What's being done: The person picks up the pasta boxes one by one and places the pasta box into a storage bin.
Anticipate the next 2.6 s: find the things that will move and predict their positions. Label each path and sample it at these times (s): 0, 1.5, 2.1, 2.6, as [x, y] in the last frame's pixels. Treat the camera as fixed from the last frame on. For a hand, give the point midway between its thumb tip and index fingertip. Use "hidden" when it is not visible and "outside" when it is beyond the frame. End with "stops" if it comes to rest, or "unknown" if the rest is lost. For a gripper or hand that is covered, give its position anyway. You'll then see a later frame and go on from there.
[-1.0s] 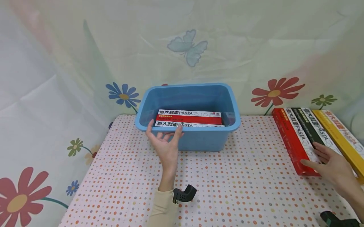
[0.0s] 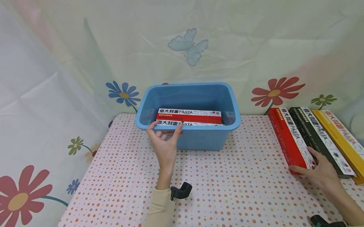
red and white pasta box: [290, 139] [286, 130] [235, 97] [195, 115]
left hand: [178, 123] [170, 122] stops
right hand: [312, 157] [312, 145] [268, 109] [224, 113]

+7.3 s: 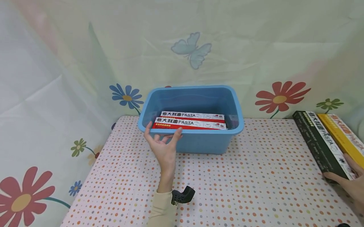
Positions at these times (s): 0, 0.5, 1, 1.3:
black and white pasta box: [322, 145] [311, 131] [260, 99] [224, 100]
right hand: [350, 166] [341, 147] [291, 117] [259, 107]

